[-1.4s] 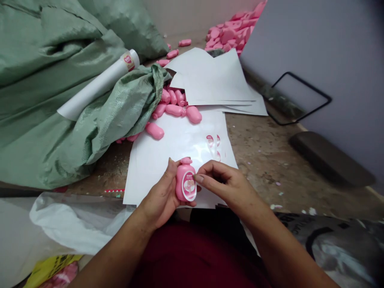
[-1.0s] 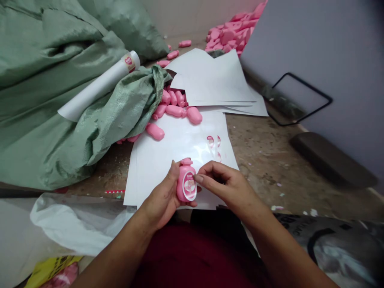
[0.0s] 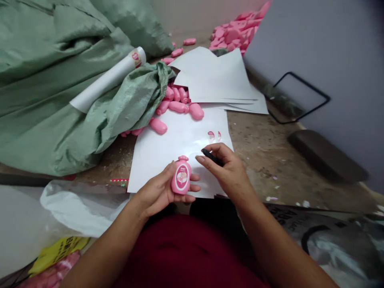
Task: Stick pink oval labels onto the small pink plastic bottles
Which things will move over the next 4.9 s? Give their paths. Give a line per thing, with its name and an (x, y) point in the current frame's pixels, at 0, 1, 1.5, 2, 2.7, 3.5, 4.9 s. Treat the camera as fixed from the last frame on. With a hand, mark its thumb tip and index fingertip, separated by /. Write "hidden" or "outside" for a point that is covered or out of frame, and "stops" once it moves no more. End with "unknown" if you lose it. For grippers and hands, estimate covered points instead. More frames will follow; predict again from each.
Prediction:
thin black peeling tool: (212, 157) (191, 199) outside hidden (234, 102) (217, 152) (207, 165)
empty white label backing sheet: (178, 146) (173, 153) (206, 127) hidden (216, 77) stops
small pink plastic bottle: (158, 126) (158, 126) (158, 126) (158, 126) (158, 126) (190, 154) (181, 155)
left hand: (180, 161)/(189, 163) (123, 178)/(126, 171) (151, 167)/(154, 159) (155, 171)/(158, 162) (155, 170)/(158, 161) (193, 159)/(192, 143) (193, 153)/(187, 148)
right hand: (197, 157)/(204, 155) (194, 193)/(181, 191) (348, 135)/(329, 137) unknown

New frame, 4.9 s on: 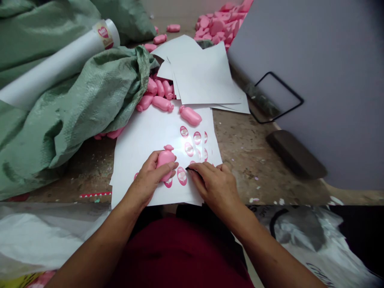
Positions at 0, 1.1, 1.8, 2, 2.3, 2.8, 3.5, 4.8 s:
thin black peeling tool: (193, 170) (194, 170) (197, 169) (197, 170) (194, 169) (201, 169) (201, 172) (202, 175)
small pink plastic bottle: (166, 161) (163, 162) (163, 163) (163, 163) (163, 165) (163, 163) (173, 182) (176, 188)
pink oval label: (182, 176) (182, 176) (182, 176) (182, 176) (182, 176) (182, 175) (177, 183) (176, 184)
left hand: (179, 161)/(172, 153) (178, 161)/(172, 154) (174, 161)/(171, 154) (173, 160)/(170, 153) (174, 161)/(171, 153) (173, 160)/(170, 152) (160, 152)/(182, 157) (173, 163)/(181, 162)
right hand: (192, 169)/(188, 169) (191, 168)/(187, 169) (190, 167)/(187, 167) (192, 168)/(189, 169) (186, 168)/(189, 169) (187, 166)/(193, 171) (183, 170)/(185, 177) (182, 172)/(183, 176)

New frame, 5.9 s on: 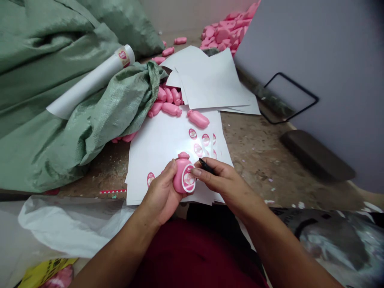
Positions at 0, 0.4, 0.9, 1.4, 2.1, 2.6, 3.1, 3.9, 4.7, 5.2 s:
thin black peeling tool: (206, 166) (205, 166) (204, 167) (204, 166) (207, 165) (181, 171) (183, 173) (192, 174) (191, 171) (190, 171)
small pink plastic bottle: (183, 173) (183, 174) (183, 173) (182, 171) (113, 204) hidden hidden hidden hidden hidden
left hand: (176, 158)/(187, 157) (176, 160)/(188, 158) (179, 159)/(187, 157) (192, 168)/(189, 157) (119, 202)/(124, 190) (121, 151)/(119, 146) (145, 127)/(147, 132) (170, 154)/(167, 151) (168, 154)/(166, 151) (164, 152)/(165, 151)
right hand: (189, 168)/(196, 175) (187, 168)/(195, 176) (187, 167)/(194, 175) (186, 168)/(194, 157) (189, 163)/(194, 158) (172, 170)/(171, 171) (174, 172)/(172, 174) (187, 173)/(189, 173) (185, 170)/(187, 173) (181, 170)/(189, 173)

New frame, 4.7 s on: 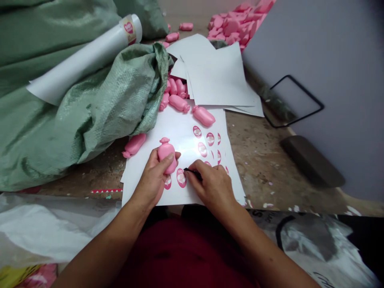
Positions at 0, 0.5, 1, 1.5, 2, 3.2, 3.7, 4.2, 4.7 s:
thin black peeling tool: (194, 172) (194, 172) (214, 170) (212, 174) (210, 172) (191, 175) (184, 177) (189, 177) (185, 175)
small pink plastic bottle: (167, 156) (165, 156) (181, 170) (182, 176) (181, 175) hidden hidden hidden hidden
small pink plastic bottle: (134, 145) (134, 145) (134, 145) (134, 145) (134, 145) (134, 145) (147, 154) (152, 157) (156, 160)
left hand: (173, 153)/(170, 149) (167, 150)/(168, 148) (174, 151)/(186, 153) (170, 154)/(189, 159) (176, 159)/(187, 157) (115, 167)/(115, 154) (148, 157)/(146, 145) (162, 156)/(154, 145) (159, 155)/(156, 149)
right hand: (188, 170)/(190, 173) (184, 170)/(192, 174) (193, 170)/(195, 173) (191, 172)/(196, 177) (190, 171)/(194, 176) (179, 173)/(180, 175) (179, 177)/(177, 177) (183, 174)/(177, 171) (180, 173)/(180, 175)

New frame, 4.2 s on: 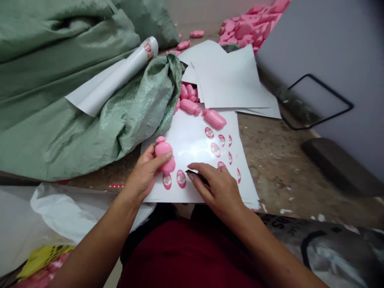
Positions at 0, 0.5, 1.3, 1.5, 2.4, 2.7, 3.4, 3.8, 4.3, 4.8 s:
thin black peeling tool: (199, 176) (195, 176) (190, 173) (214, 167) (213, 169) (213, 176) (212, 174) (217, 175) (215, 174) (213, 174)
small pink plastic bottle: (164, 155) (168, 159) (167, 158) (168, 159) (169, 161) (183, 172) (185, 173) stops
pink oval label: (181, 178) (181, 178) (181, 178) (181, 178) (189, 175) stops
left hand: (174, 155)/(166, 145) (170, 155)/(168, 150) (169, 153)/(168, 148) (170, 154)/(169, 149) (173, 154)/(172, 148) (168, 152)/(190, 155) (171, 153)/(191, 158) (177, 159)/(192, 157) (178, 158)/(190, 156) (186, 160)/(192, 156)
right hand: (193, 173)/(187, 170) (190, 173)/(191, 175) (184, 169)/(190, 174) (191, 165)/(200, 173) (193, 168)/(202, 173) (191, 172)/(195, 177) (192, 172)/(196, 178) (193, 172)/(198, 179) (194, 171)/(197, 177) (192, 170)/(195, 176)

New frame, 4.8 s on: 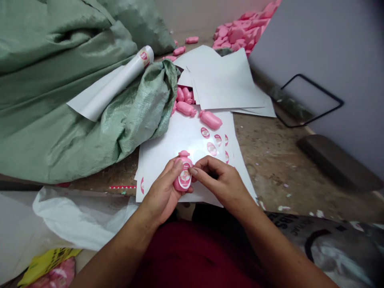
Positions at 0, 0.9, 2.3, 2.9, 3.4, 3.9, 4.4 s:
thin black peeling tool: (209, 172) (212, 161) (210, 170) (192, 175) (189, 175) stops
small pink plastic bottle: (183, 171) (166, 184) hidden hidden hidden hidden hidden
pink oval label: (185, 176) (166, 187) hidden hidden hidden hidden hidden
left hand: (182, 159)/(188, 155) (169, 186)/(171, 172) unknown
right hand: (189, 169)/(192, 174) (198, 161)/(201, 166) (202, 166)/(201, 168) (185, 172)/(186, 174) (184, 172)/(185, 176) stops

